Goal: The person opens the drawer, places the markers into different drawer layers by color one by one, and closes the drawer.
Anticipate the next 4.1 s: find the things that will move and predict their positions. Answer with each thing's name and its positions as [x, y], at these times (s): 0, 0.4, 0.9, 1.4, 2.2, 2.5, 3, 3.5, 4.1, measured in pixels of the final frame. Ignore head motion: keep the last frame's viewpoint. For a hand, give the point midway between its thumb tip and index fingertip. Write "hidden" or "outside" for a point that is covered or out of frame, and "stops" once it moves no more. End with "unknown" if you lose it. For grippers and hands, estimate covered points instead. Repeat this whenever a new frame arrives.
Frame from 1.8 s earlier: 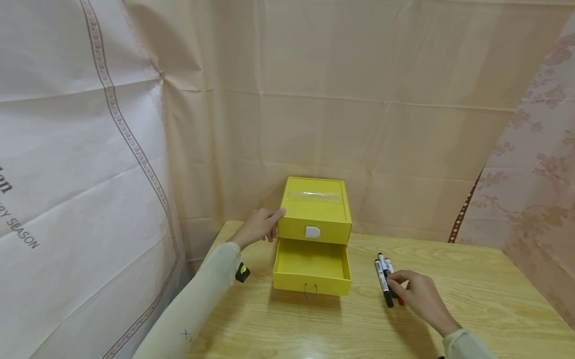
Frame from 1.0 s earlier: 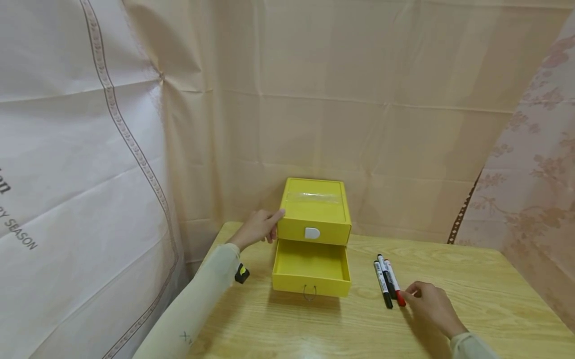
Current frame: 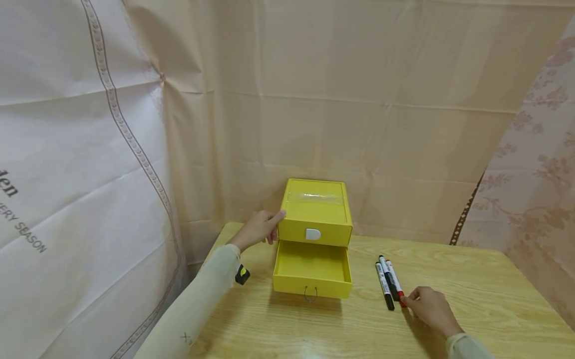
red-capped white marker: [396, 284] [397, 282] [397, 280] [400, 281] [400, 277] [398, 275] [398, 271] [396, 269] [394, 265]
right hand: [405, 302] [405, 303] [407, 303] [410, 301] [410, 300] [409, 298] [409, 295] [407, 293] [406, 290]

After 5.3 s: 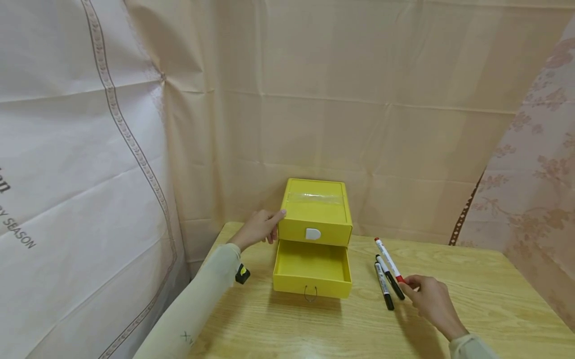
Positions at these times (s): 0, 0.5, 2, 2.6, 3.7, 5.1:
red-capped white marker: [389, 261] [387, 258] [379, 255] [374, 257] [362, 260] [343, 256]
right hand: [400, 285] [398, 282] [391, 277] [386, 279] [376, 283] [360, 278]

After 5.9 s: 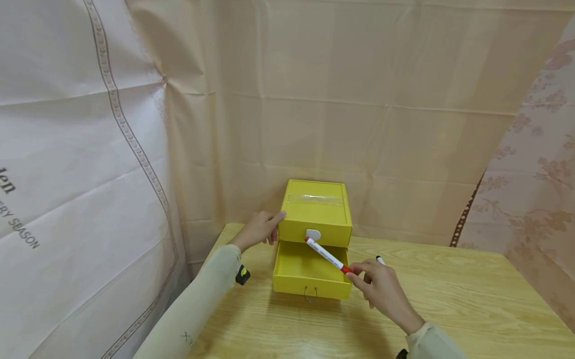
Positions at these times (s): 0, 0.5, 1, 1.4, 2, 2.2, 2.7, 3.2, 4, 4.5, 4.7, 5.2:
red-capped white marker: [328, 256] [322, 259] [318, 266] [318, 277] hidden hidden hidden hidden hidden hidden hidden hidden
right hand: [346, 276] [340, 275] [339, 276] [340, 275] [355, 267] [359, 273] [359, 287] [351, 300] [332, 307] [322, 306] [318, 304] [312, 301]

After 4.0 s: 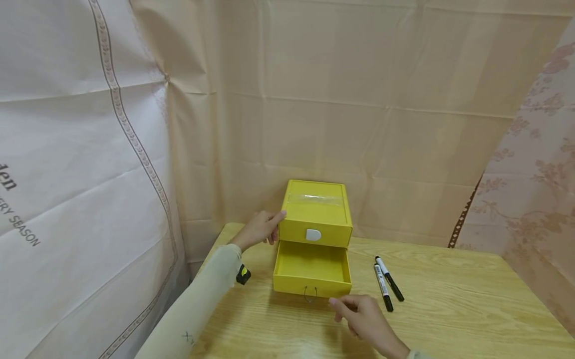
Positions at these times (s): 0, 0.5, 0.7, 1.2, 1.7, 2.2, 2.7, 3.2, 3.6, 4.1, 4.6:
yellow drawer with wire loop handle: [312, 275] [312, 275] [312, 275] [312, 275] [312, 275] [312, 274] [313, 270] [312, 265] [312, 261] stops
right hand: [332, 307] [322, 305] [318, 304] [312, 301] [309, 300] [310, 298] [310, 291] [309, 285] [310, 278] [310, 272] [311, 268]

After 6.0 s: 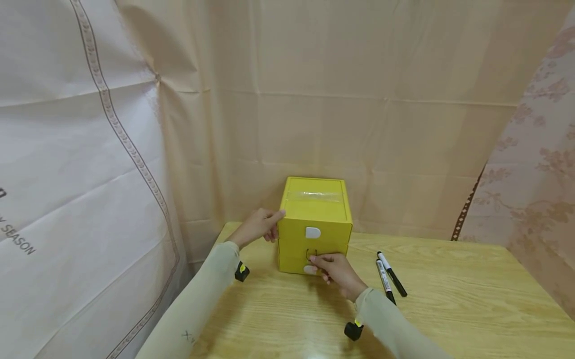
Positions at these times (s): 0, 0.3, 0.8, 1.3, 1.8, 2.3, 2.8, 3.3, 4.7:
yellow drawer with white tab handle: [309, 267] [309, 267] [309, 267] [312, 267] [312, 268] [311, 269] [312, 269] [310, 275] [310, 292]
right hand: [312, 261] [314, 268] [317, 270] [316, 272] [315, 271] [315, 271] [315, 274] [314, 283] [313, 311]

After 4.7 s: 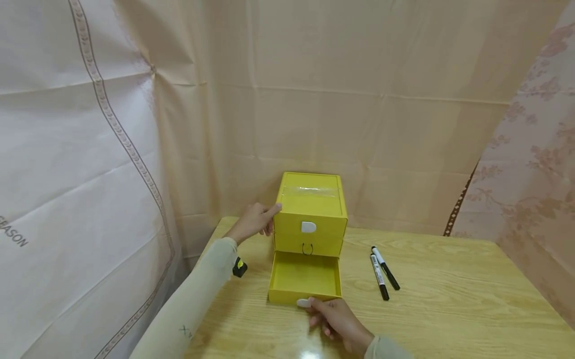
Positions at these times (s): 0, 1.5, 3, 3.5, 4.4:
right hand: [308, 305] [322, 310] [375, 271] [392, 273] [396, 284]

